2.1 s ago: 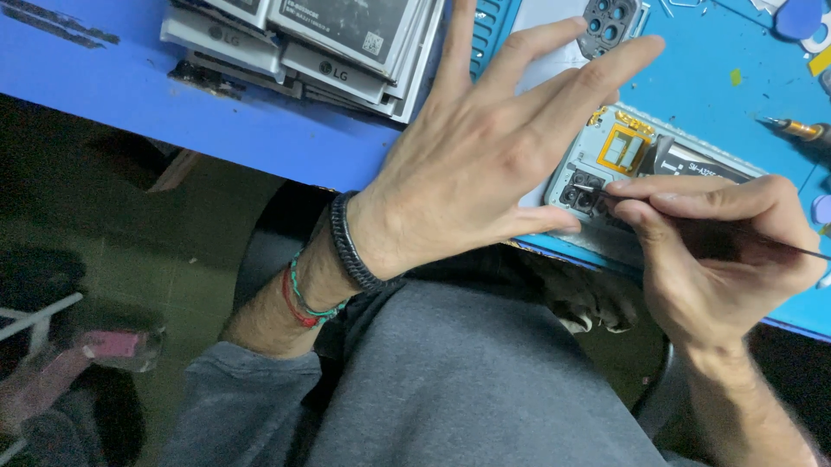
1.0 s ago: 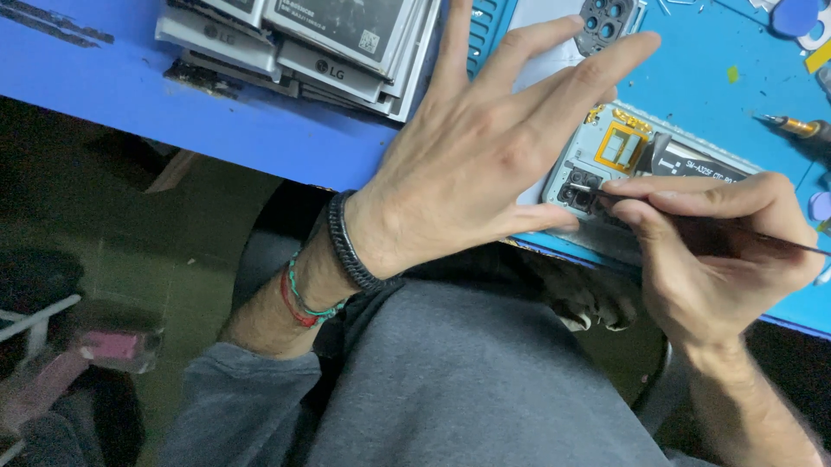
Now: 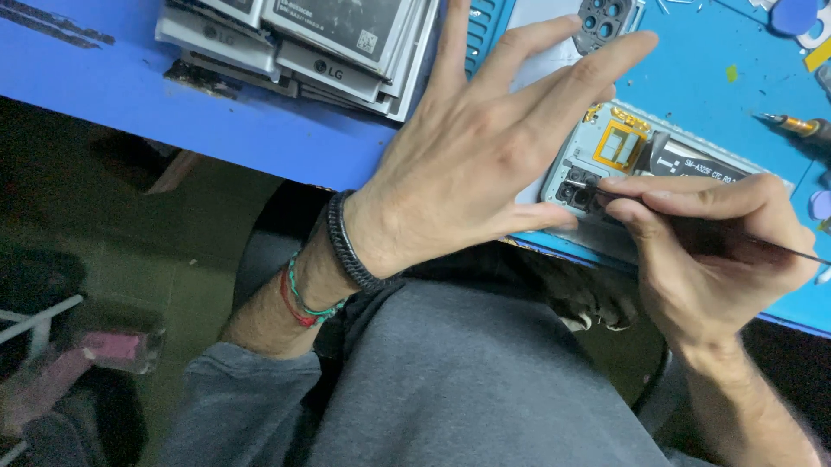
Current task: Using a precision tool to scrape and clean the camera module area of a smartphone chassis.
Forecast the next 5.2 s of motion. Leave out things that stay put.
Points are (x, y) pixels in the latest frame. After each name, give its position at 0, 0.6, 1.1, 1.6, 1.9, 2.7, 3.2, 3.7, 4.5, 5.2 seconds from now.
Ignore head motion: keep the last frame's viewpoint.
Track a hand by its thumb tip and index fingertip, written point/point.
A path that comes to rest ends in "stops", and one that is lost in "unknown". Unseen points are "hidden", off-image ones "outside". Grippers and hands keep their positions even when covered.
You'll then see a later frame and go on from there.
black precision tweezers: (714, 226) (703, 236) (716, 225) (712, 226) (713, 224) (721, 224) (725, 225) (727, 225) (717, 223) (758, 215)
left hand: (575, 227)/(639, 42) (575, 219)/(640, 42) (579, 223)/(641, 40) (573, 225)/(640, 40) (573, 228)/(636, 41) (576, 229)/(638, 42) (578, 227)/(639, 39) (575, 231)/(641, 40) (577, 229)/(639, 41) (621, 176)/(617, 169)
right hand: (615, 183)/(631, 199) (611, 198)/(659, 212) (617, 188)/(661, 201) (613, 189)/(652, 204) (613, 187)/(656, 205) (616, 188)/(663, 211) (630, 187)/(677, 207) (621, 188)/(676, 206) (615, 190)/(663, 210) (672, 183)/(707, 207)

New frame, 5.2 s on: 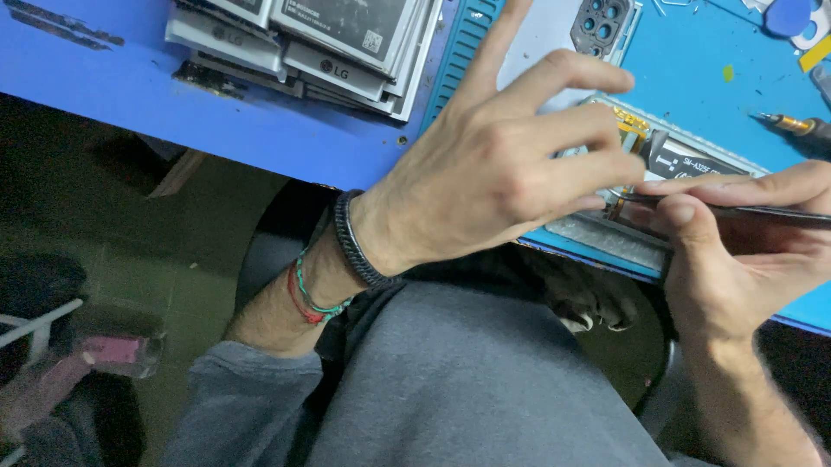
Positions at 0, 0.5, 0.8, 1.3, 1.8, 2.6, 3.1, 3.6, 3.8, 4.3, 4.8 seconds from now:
black precision tweezers: (756, 211) (779, 196) (771, 215) (763, 186) (746, 199) (743, 189) stops
left hand: (620, 174)/(616, 166) (616, 96)/(550, 110) (634, 134)/(615, 31) (569, 238)/(642, 53) (571, 231)/(630, 65) (573, 226)/(626, 68) stops
right hand: (671, 181)/(705, 205) (716, 178)/(750, 167) (691, 177)/(757, 175) (673, 157)/(734, 162) (652, 169)/(690, 189) (657, 162)/(696, 179) (649, 161)/(683, 186) (646, 159)/(688, 183) (651, 164)/(689, 182) (652, 163)/(692, 182) (644, 162)/(685, 184)

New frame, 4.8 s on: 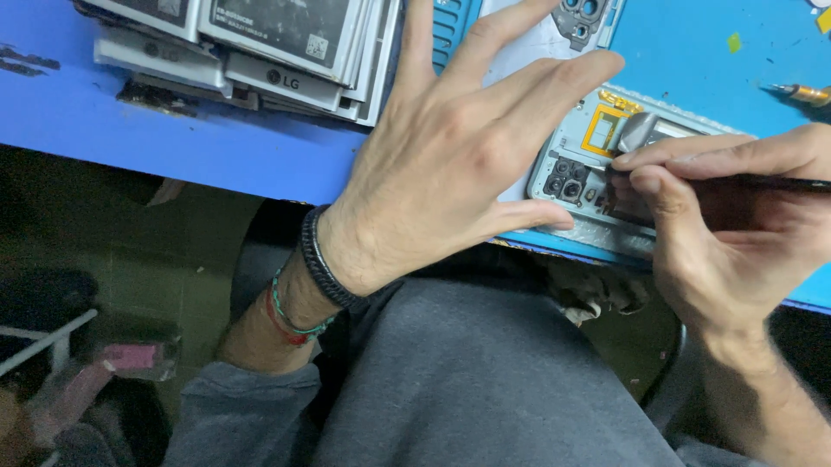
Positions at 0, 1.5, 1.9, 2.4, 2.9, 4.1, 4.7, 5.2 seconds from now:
black precision tweezers: (745, 182) (741, 185) (748, 181) (741, 181) (746, 182) (744, 189) (757, 189) (762, 197)
left hand: (568, 228)/(608, 57) (563, 229)/(605, 57) (562, 233)/(604, 56) (566, 233)/(605, 54) (564, 235)/(601, 55) (565, 231)/(603, 53) (566, 227)/(604, 55) (632, 147)/(606, 159)
right hand: (641, 151)/(687, 174) (631, 152)/(689, 173) (646, 152)/(694, 171) (633, 154)/(691, 171) (641, 152)/(692, 171) (633, 156)/(678, 179) (660, 148)/(689, 178) (679, 175)/(717, 176)

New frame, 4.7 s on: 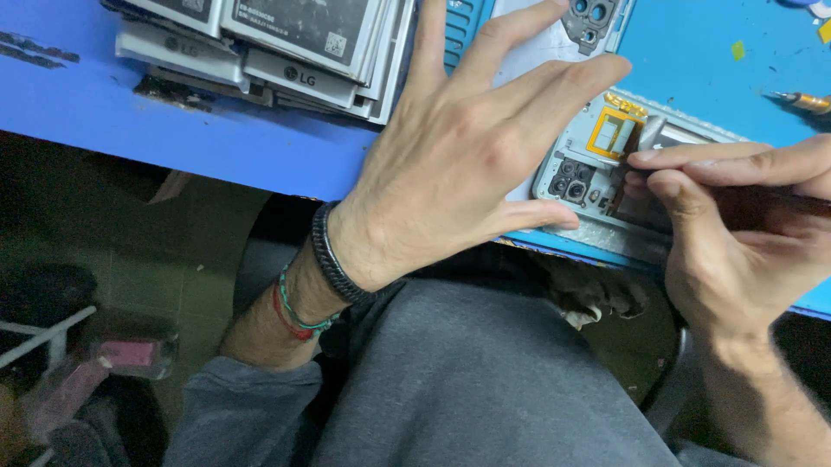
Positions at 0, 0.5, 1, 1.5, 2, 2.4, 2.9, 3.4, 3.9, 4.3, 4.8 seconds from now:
black precision tweezers: (760, 192) (765, 201) (784, 185) (757, 194) (743, 192) (741, 190) (730, 193) (739, 190) stops
left hand: (571, 228)/(613, 58) (640, 147)/(614, 158) (624, 119)/(577, 117) (604, 126)/(609, 39) (571, 243)/(619, 46) (570, 240)/(612, 51) stops
right hand: (664, 151)/(693, 181) (683, 177)/(720, 179) (732, 179)/(750, 161) (646, 169)/(700, 174) (640, 164)/(693, 178) (636, 160)/(687, 177) (620, 165)/(678, 181) (635, 159)/(684, 179) stops

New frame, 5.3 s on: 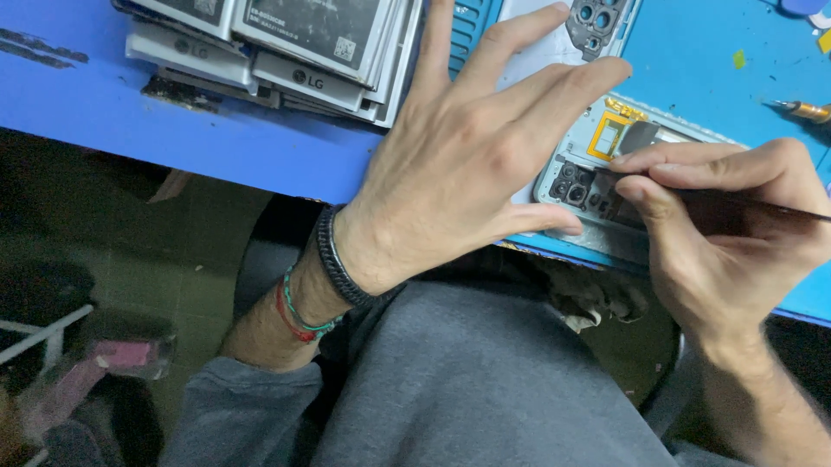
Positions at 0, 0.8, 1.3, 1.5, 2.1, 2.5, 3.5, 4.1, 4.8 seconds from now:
black precision tweezers: (732, 197) (737, 199) (740, 197) (730, 199) (734, 197) (742, 195) (753, 202) (762, 210) (749, 193)
left hand: (573, 244)/(614, 62) (575, 245)/(616, 62) (571, 245)/(613, 63) (572, 244)/(614, 66) (572, 244)/(615, 65) (573, 243)/(615, 64) (573, 240)/(617, 65) (630, 151)/(577, 192) (596, 246)/(636, 33)
right hand: (624, 165)/(680, 184) (633, 167)/(688, 186) (634, 167)/(684, 186) (624, 167)/(678, 185) (626, 167)/(681, 185) (634, 168)/(688, 176) (652, 168)/(698, 187) (657, 202)/(698, 195) (642, 162)/(694, 174)

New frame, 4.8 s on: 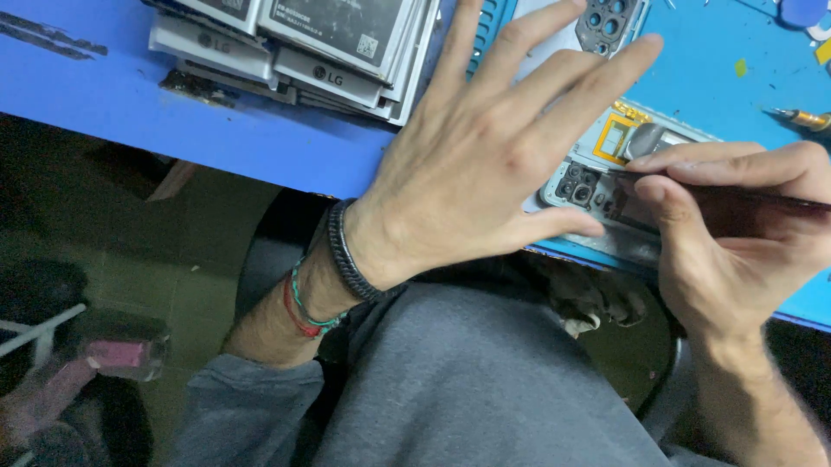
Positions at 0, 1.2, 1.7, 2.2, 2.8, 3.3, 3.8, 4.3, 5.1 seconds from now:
black precision tweezers: (750, 196) (735, 194) (740, 195) (732, 198) (733, 197) (735, 197) (731, 196) (735, 196) (725, 201)
left hand: (600, 248)/(646, 39) (580, 238)/(632, 33) stops
right hand: (647, 165)/(698, 177) (630, 165)/(682, 182) (634, 164)/(685, 182) (623, 166)/(679, 185) (628, 163)/(678, 181) (628, 165)/(680, 183) (626, 165)/(675, 183) (630, 164)/(680, 183) (617, 169)/(664, 184)

